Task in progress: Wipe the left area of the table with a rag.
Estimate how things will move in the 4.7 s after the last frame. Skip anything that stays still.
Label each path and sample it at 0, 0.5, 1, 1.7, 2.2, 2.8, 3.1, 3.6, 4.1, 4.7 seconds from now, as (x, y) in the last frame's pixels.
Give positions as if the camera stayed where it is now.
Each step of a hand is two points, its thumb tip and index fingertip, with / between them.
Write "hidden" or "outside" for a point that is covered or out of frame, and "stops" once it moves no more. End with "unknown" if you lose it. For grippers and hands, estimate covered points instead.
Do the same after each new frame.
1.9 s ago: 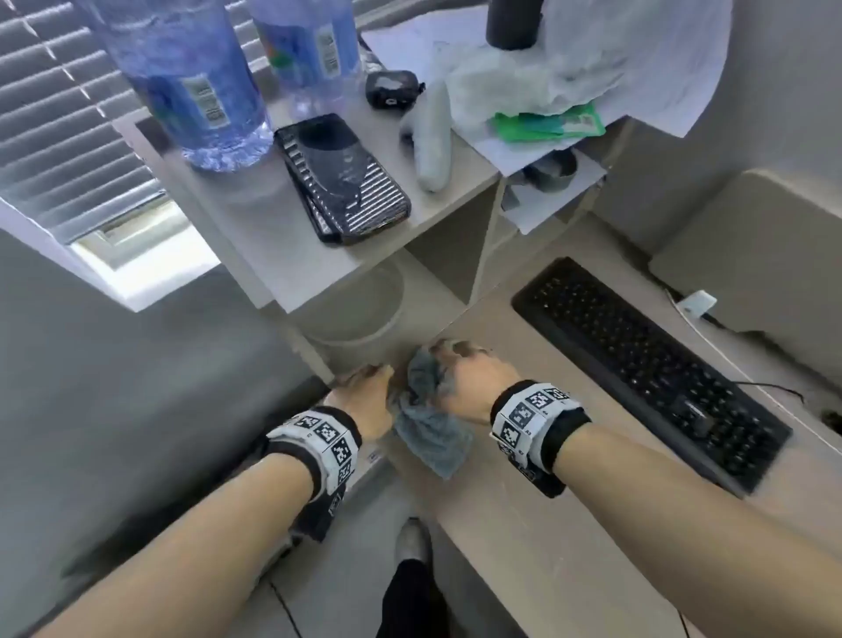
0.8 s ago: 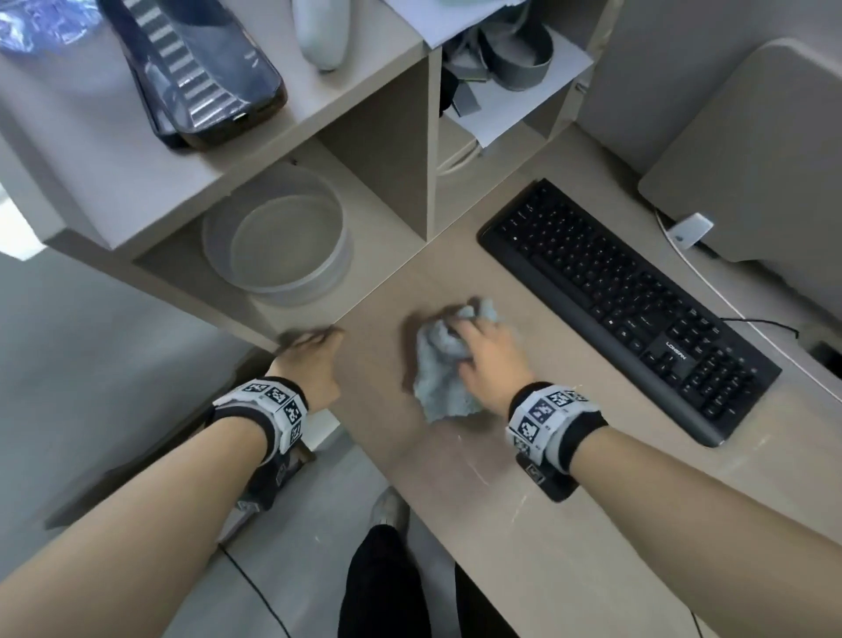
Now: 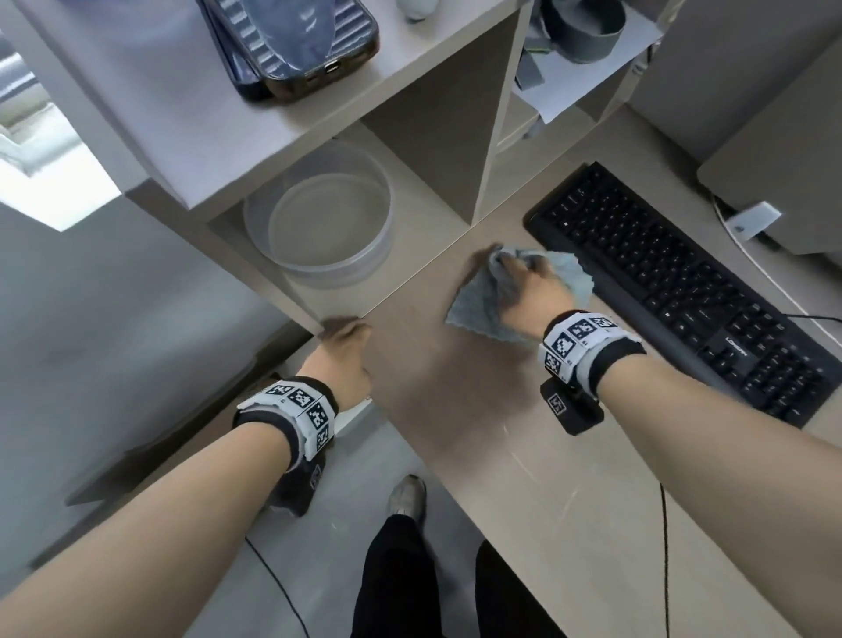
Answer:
light blue rag: (510, 291) (497, 317) (463, 387) (523, 429) (440, 479) (427, 483) (583, 415) (544, 490) (524, 500) (513, 484)
left hand: (355, 367)/(371, 331) (355, 377)/(365, 338) (365, 393)/(374, 343) (406, 426)/(416, 365) (396, 424)/(415, 364) (367, 428)/(382, 368) (378, 430)/(384, 372) (426, 464)/(423, 401) (408, 464)/(423, 400) (401, 457)/(428, 401)
right hand: (500, 299)/(501, 258) (519, 320)/(504, 287) (504, 386)/(477, 355) (557, 429)/(541, 390) (472, 476)/(445, 442) (455, 475)/(437, 455) (591, 397)/(595, 380) (569, 500)/(546, 457) (544, 517)/(535, 476) (539, 488)/(524, 453)

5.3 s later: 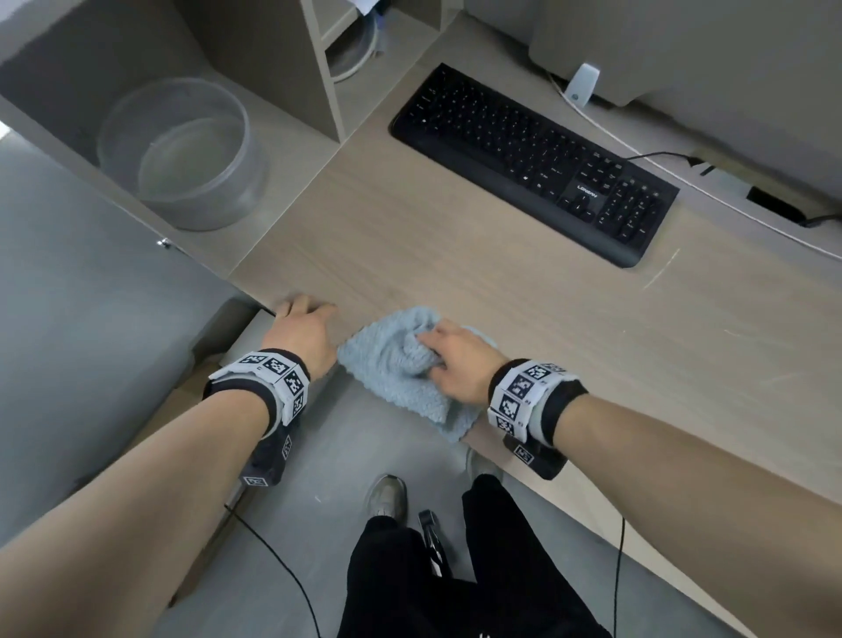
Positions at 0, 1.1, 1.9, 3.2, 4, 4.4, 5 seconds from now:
light blue rag: (408, 366) (671, 281) (587, 350) (551, 397) (544, 481) (563, 389) (572, 379)
left hand: (319, 347)/(331, 310) (529, 267)/(542, 236) (496, 271)/(535, 249) (445, 321)/(482, 300) (447, 322)/(488, 300) (463, 319)/(486, 300) (482, 303)/(502, 293)
right hand: (437, 364)/(419, 344) (644, 318)/(634, 285) (605, 384)/(580, 354) (563, 425)/(566, 379) (531, 494)/(555, 471) (524, 401)/(549, 372) (522, 412)/(549, 367)

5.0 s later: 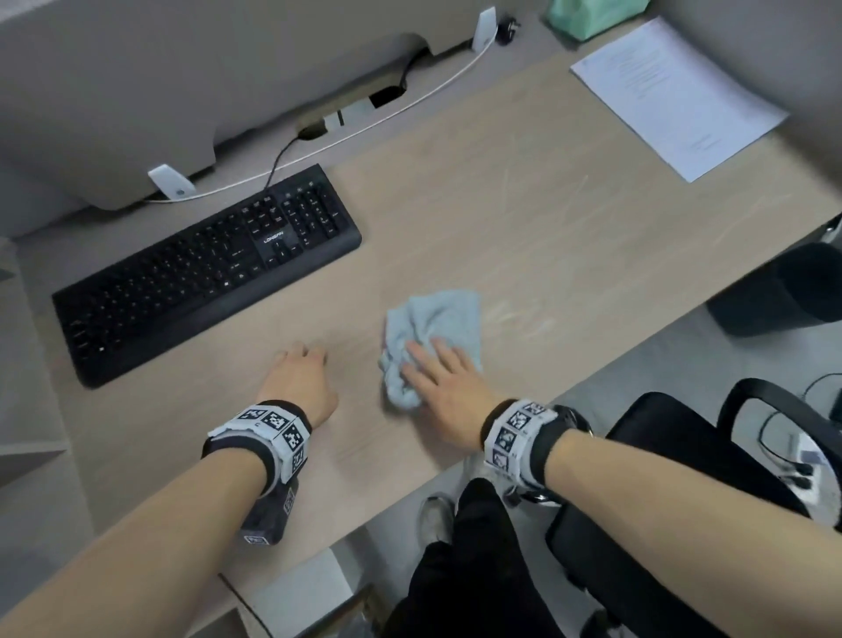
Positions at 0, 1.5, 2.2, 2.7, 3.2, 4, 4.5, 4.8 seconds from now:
light blue rag: (430, 342) (582, 292) (537, 174) (520, 142) (486, 169) (614, 203) (575, 246) (641, 256)
left hand: (319, 388)/(323, 361) (411, 304)/(414, 280) (398, 241)/(400, 217) (392, 240)/(392, 213) (390, 231)/(393, 214) (452, 243)/(460, 211) (461, 241)/(460, 212) (462, 242)/(461, 214)
right hand: (437, 400)/(410, 356) (554, 343)/(552, 299) (511, 203)/(514, 168) (491, 182)/(493, 149) (469, 213)/(464, 171) (567, 241)/(582, 197) (552, 297)/(551, 244) (606, 300)/(613, 251)

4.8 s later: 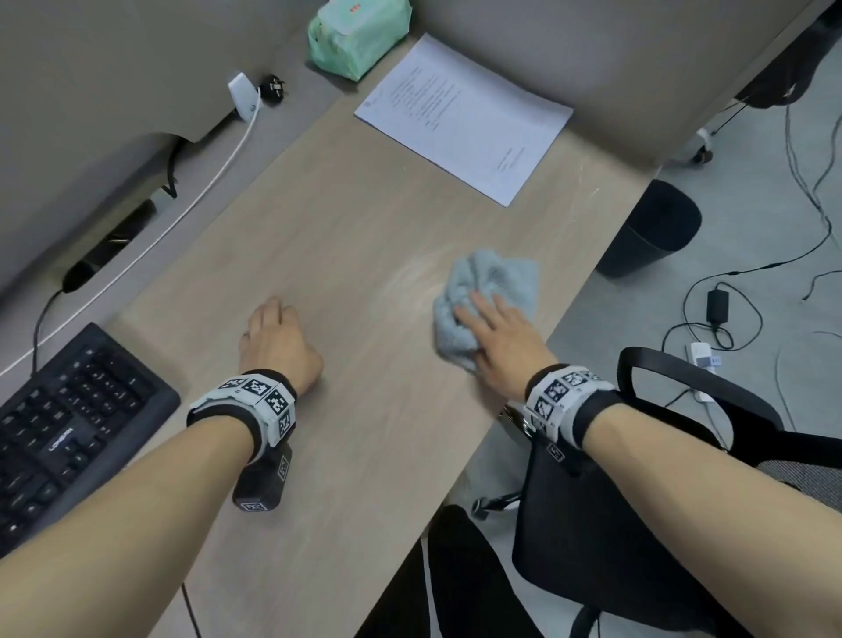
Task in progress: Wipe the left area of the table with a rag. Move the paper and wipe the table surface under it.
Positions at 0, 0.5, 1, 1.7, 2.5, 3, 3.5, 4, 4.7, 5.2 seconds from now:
light blue rag: (483, 303) (501, 319) (473, 352) (633, 215) (600, 162) (615, 192) (619, 210) (548, 223) stops
printed white paper sheet: (464, 117) (464, 117) (464, 117) (464, 117) (464, 117) (464, 117) (464, 117) (464, 117) (456, 114) (361, 172)
left hand: (298, 352)/(289, 316) (355, 386)/(345, 337) (351, 387)/(347, 342) (425, 286)/(420, 244) (424, 261)/(425, 219) (427, 265)/(428, 221) (421, 261)/(427, 220) (423, 210)/(424, 204) (445, 157)/(448, 161) (327, 214)/(324, 202)
right hand: (467, 357)/(457, 304) (485, 374)/(473, 322) (476, 407)/(453, 361) (633, 233)/(635, 201) (570, 195)/(577, 167) (594, 230)/(604, 195) (586, 230)/(607, 209) (536, 150)/(559, 150) (546, 114)/(547, 116) (471, 178)/(471, 173)

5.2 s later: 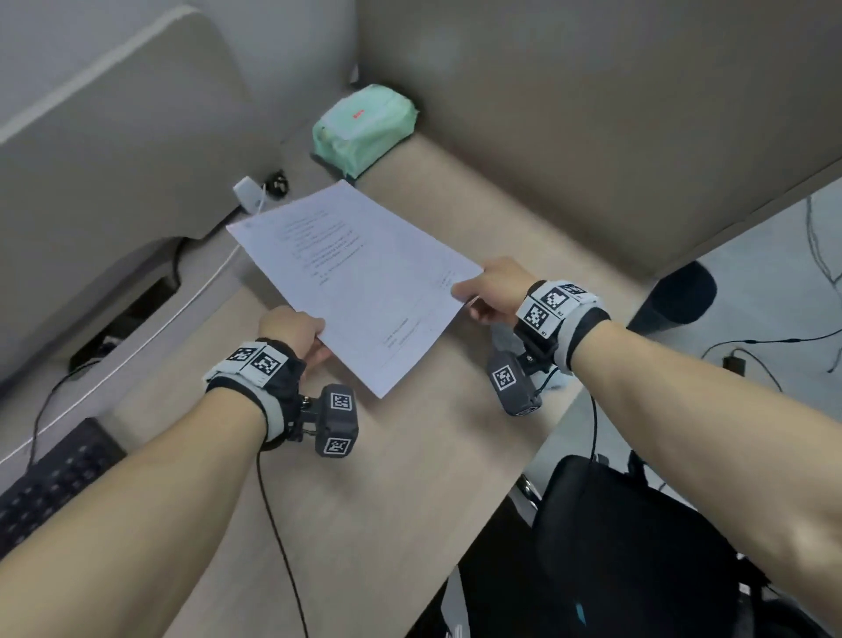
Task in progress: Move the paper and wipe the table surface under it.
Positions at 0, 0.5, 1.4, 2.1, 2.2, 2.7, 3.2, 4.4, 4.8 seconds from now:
light blue rag: (526, 358) (526, 358) (546, 324) (436, 223) (381, 259) (411, 238) (484, 228) (417, 220) (322, 266)
printed white paper sheet: (355, 279) (234, 401) (242, 390) stops
left hand: (318, 326)/(314, 319) (194, 456)/(186, 464) (337, 354)/(322, 334) (304, 319)/(297, 294) (305, 315)/(298, 298) (312, 313)/(300, 301) (318, 294)/(306, 282) (337, 297)/(322, 254) (250, 307)/(250, 291)
right hand: (460, 302)/(461, 294) (332, 412)/(330, 407) (502, 323)/(531, 307) (418, 263)/(418, 224) (386, 304)/(367, 263) (411, 285)/(397, 240) (460, 272)/(471, 230) (411, 261)/(403, 224) (341, 317)/(305, 279)

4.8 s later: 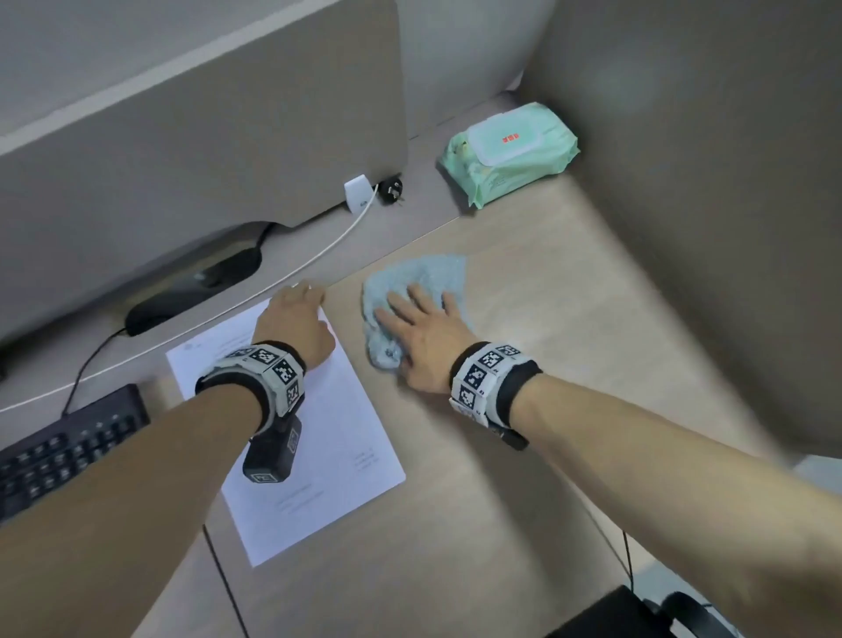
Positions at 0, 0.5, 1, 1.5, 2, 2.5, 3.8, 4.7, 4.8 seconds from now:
light blue rag: (409, 303) (357, 282) (379, 331) (479, 297) (560, 283) (560, 283) (572, 266) (445, 201) (443, 205)
green wet wipes pack: (510, 153) (510, 153) (510, 153) (510, 153) (510, 153) (497, 160) (278, 347) (270, 353) (270, 353)
left hand: (319, 324)/(323, 302) (299, 328)/(313, 286) (311, 333)/(313, 288) (323, 330)/(313, 296) (427, 241)/(412, 217) (478, 205)/(466, 182) (335, 289)/(317, 293) (396, 265)/(372, 256) (393, 267)/(371, 255)
right hand: (410, 365)/(385, 307) (374, 341)/(341, 293) (404, 387)/(362, 339) (482, 353)/(464, 299) (535, 165)/(558, 155) (528, 130)/(545, 146) (473, 284)/(499, 264) (442, 238)/(429, 204) (448, 238)/(433, 205)

